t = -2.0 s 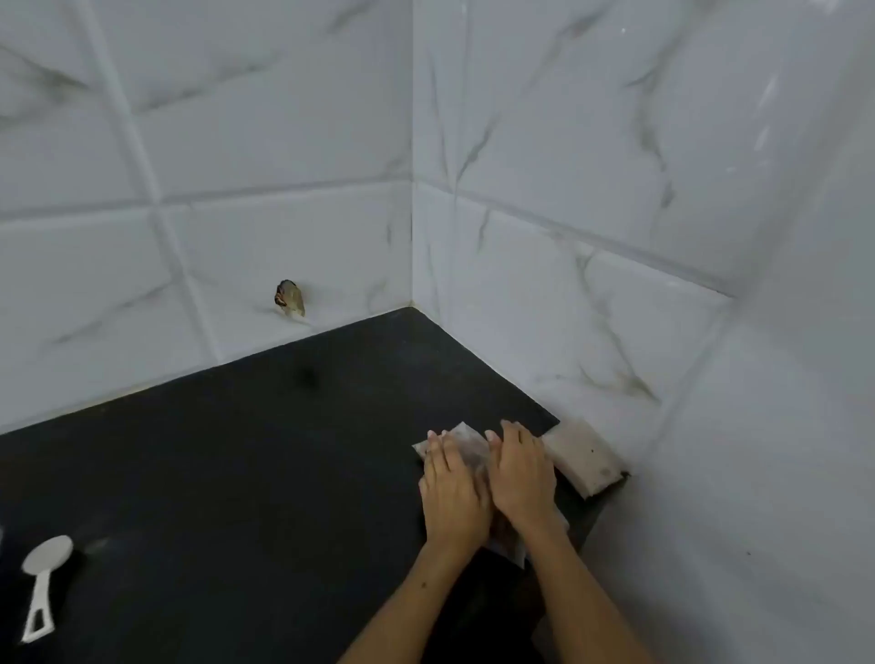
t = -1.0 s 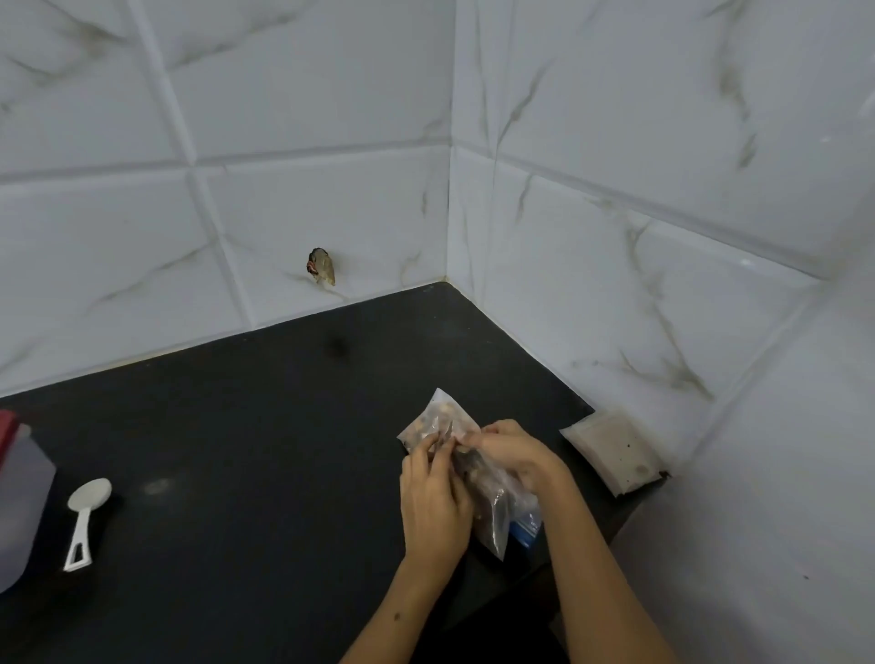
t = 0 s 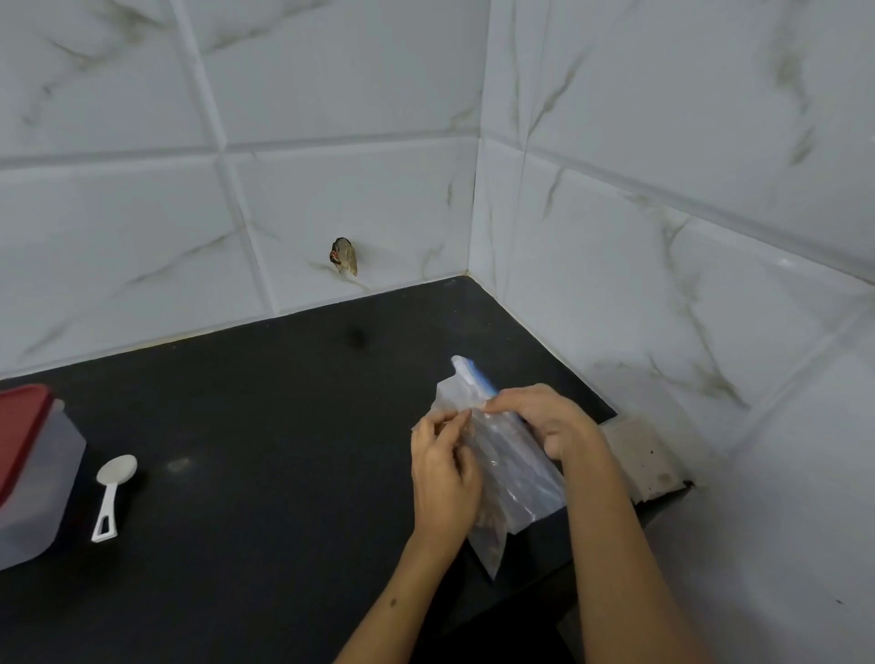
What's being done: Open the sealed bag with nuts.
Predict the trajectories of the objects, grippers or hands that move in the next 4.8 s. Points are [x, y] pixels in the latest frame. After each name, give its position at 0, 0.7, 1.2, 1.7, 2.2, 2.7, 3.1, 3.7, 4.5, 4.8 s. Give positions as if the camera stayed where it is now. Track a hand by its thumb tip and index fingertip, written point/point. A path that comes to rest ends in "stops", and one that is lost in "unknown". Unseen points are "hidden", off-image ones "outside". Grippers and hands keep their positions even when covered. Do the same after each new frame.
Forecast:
clear zip bag of nuts with blue seal: [495, 463] [469, 465] [453, 466] [456, 467] [449, 459] [434, 459] [429, 439] stops
left hand: [458, 439]/[470, 405] [452, 357]/[442, 381] [436, 373]/[455, 381] [438, 378]/[443, 378] [452, 376]/[444, 368] [418, 357]/[418, 354] [417, 343]/[419, 345] [399, 346]/[401, 344] [411, 383]/[413, 346] [410, 381]/[416, 358]
right hand: [476, 410]/[487, 408] [442, 406]/[433, 394] [435, 360]/[440, 366] [439, 369]/[441, 365] [445, 361]/[443, 363] [432, 350]/[425, 364] [426, 337]/[420, 343] [425, 329]/[423, 334] [434, 372]/[429, 347] [456, 361]/[436, 356]

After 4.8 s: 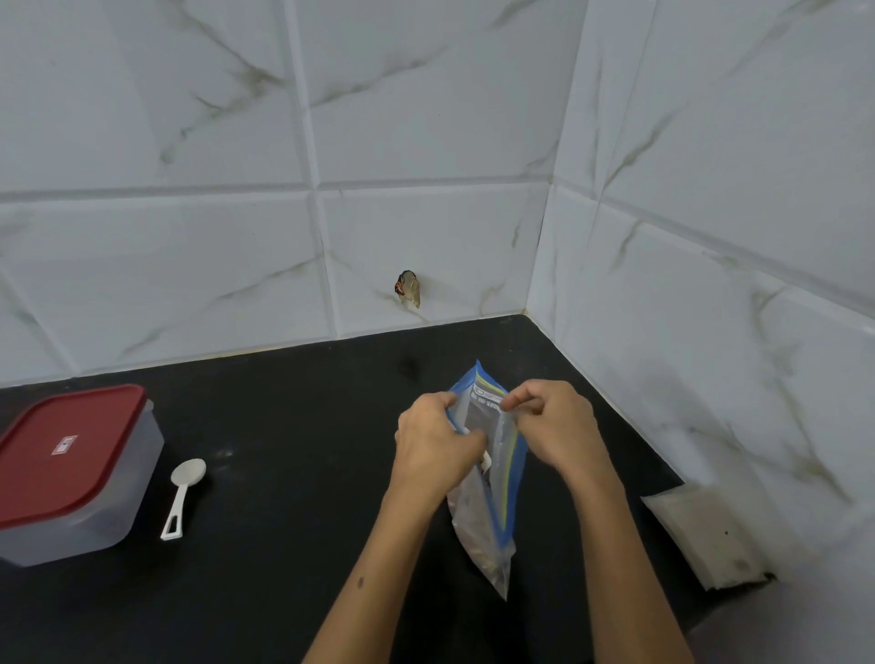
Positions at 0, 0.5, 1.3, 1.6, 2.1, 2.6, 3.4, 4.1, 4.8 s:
clear zip bag of nuts with blue seal: [487, 482] [487, 482] [476, 464] [468, 468] [469, 467] [472, 472] [460, 471] [459, 475] [449, 470]
left hand: [475, 426]/[483, 404] [477, 458]/[453, 408] [468, 422]/[447, 422] [461, 373]/[425, 378] [443, 370]/[449, 385] [442, 396]/[463, 398] [442, 396]/[401, 424] [420, 473]/[432, 440] [478, 525]/[482, 512]
right hand: [521, 410]/[501, 402] [513, 457]/[513, 394] [497, 435]/[500, 413] [460, 374]/[477, 366] [469, 358]/[470, 373] [474, 391]/[463, 401] [470, 404]/[511, 425] [508, 440]/[495, 430] [464, 501]/[465, 508]

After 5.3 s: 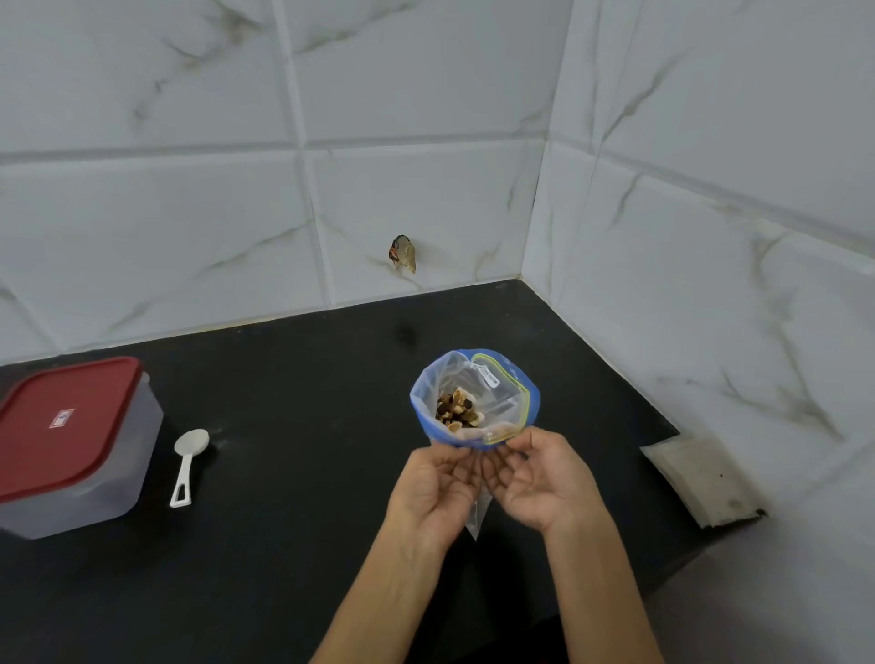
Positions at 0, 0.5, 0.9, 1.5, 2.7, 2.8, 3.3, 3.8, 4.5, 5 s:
clear zip bag of nuts with blue seal: [474, 427] [474, 448] [467, 451] [471, 445] [463, 449] [465, 449] [476, 431] [477, 449] [479, 457] [487, 458]
left hand: [477, 459]/[478, 430] [416, 428]/[390, 419] [449, 376]/[442, 368] [447, 357]/[442, 381] [441, 411]/[415, 438] [443, 420]/[436, 436] [441, 424]/[447, 408] [418, 419]/[415, 427] [482, 357]/[481, 373] [481, 338]/[460, 330]
right hand: [499, 448]/[485, 430] [573, 413]/[565, 403] [473, 378]/[475, 356] [467, 357]/[464, 359] [492, 406]/[518, 425] [501, 413]/[506, 424] [521, 416]/[511, 401] [537, 426]/[537, 428] [535, 429]/[531, 437] [542, 417]/[537, 414]

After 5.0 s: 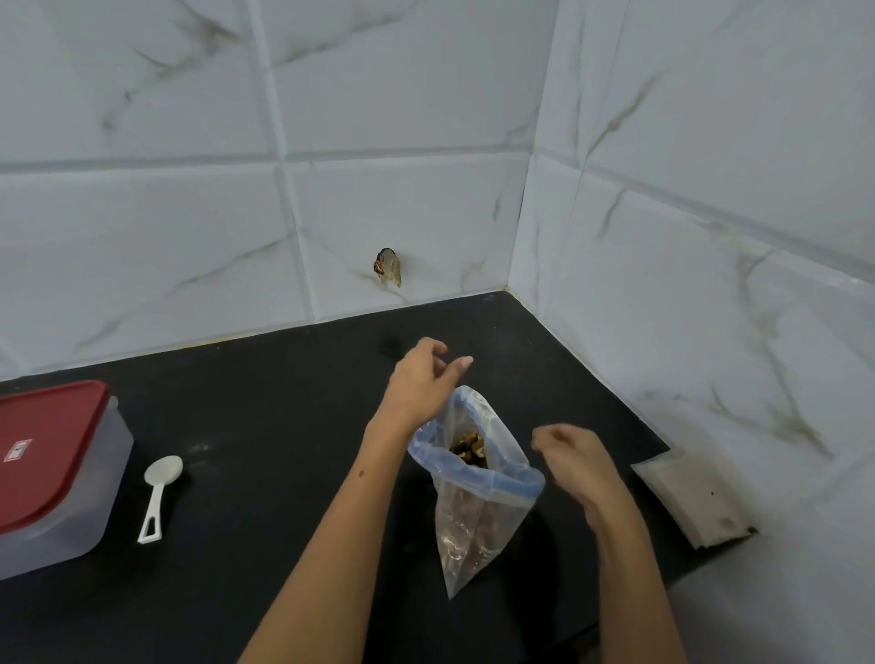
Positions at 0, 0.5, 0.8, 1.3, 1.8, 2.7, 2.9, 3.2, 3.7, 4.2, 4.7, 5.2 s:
left hand: [468, 357]/[447, 348] [434, 468]/[411, 432] [452, 437]/[410, 436] [422, 395]/[435, 406] [429, 397]/[441, 410] [463, 474]/[443, 477] [433, 475]/[436, 470] [432, 513]/[442, 492] [445, 440]/[413, 465] [419, 465]/[426, 470] [452, 423]/[445, 420] [438, 429]/[446, 440]
right hand: [532, 438]/[526, 434] [480, 389]/[481, 393] [457, 390]/[455, 389] [445, 379]/[450, 404] [457, 389]/[460, 406] [501, 472]/[501, 470] [503, 476]/[500, 471] [496, 509]/[478, 495] [525, 430]/[525, 441] [507, 449]/[499, 461] [465, 416]/[465, 413] [467, 419]/[466, 437]

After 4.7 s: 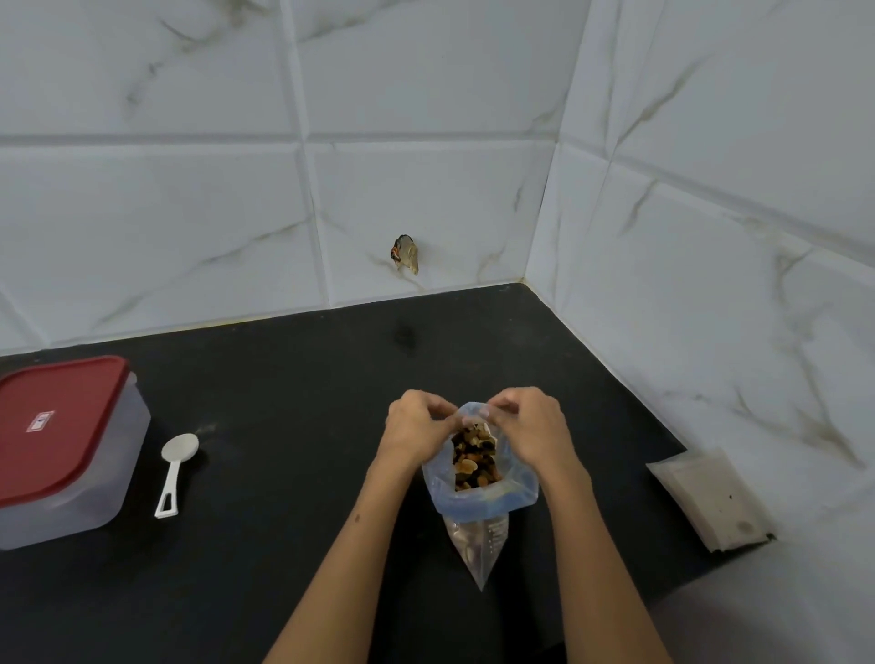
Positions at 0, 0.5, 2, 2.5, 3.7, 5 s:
clear zip bag of nuts with blue seal: [479, 486] [479, 487] [477, 469] [488, 470] [511, 491] [513, 498]
left hand: [469, 414]/[461, 410] [452, 419]/[460, 431] [457, 455]/[454, 488] [460, 507]/[468, 499] [485, 510]/[475, 499] [467, 431]/[447, 426]
right hand: [481, 407]/[482, 404] [482, 410]/[480, 428] [500, 479]/[502, 481] [514, 507]/[521, 491] [554, 474]/[549, 477] [506, 411]/[524, 401]

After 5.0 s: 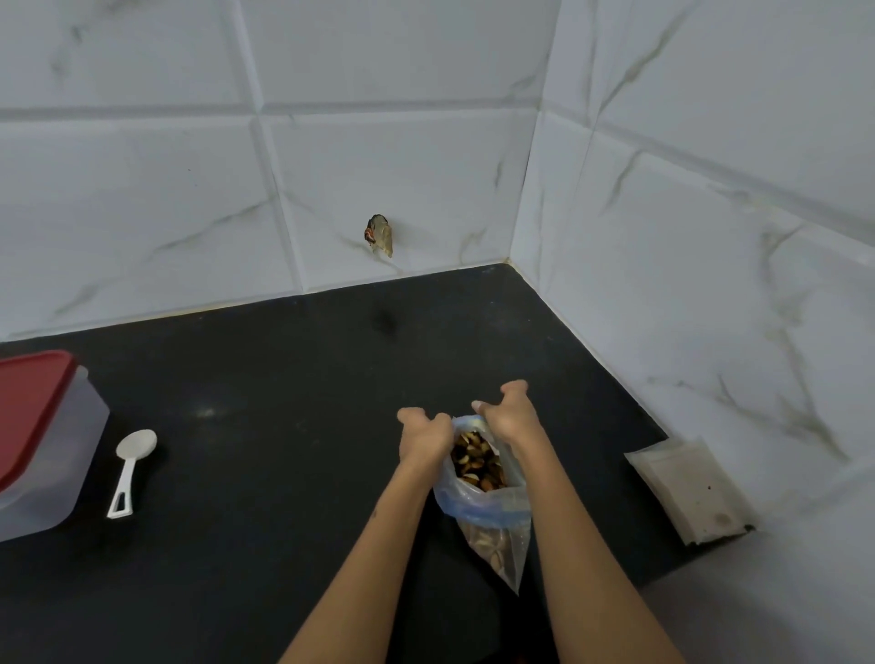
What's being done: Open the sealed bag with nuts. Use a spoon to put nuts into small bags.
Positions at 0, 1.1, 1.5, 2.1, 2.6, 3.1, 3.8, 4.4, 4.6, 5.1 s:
clear zip bag of nuts with blue seal: [485, 490] [491, 480] [489, 485] [508, 486] [519, 494] [524, 468] [525, 471] [538, 456] stops
left hand: [438, 422]/[419, 416] [463, 516]/[466, 514] [470, 469]/[424, 441] [485, 487]/[474, 451] [513, 526]/[476, 445] [515, 487]/[493, 413] [487, 443]/[483, 425] [83, 437]/[128, 433] [15, 452]/[73, 443] [23, 452]/[115, 454]
right hand: [479, 400]/[499, 389] [534, 529]/[529, 520] [509, 465]/[528, 461] [535, 467]/[530, 441] [532, 515]/[551, 451] [525, 498]/[545, 440] [571, 458]/[573, 441] [284, 400]/[265, 400] [160, 455]/[158, 449] [118, 481]/[122, 469]

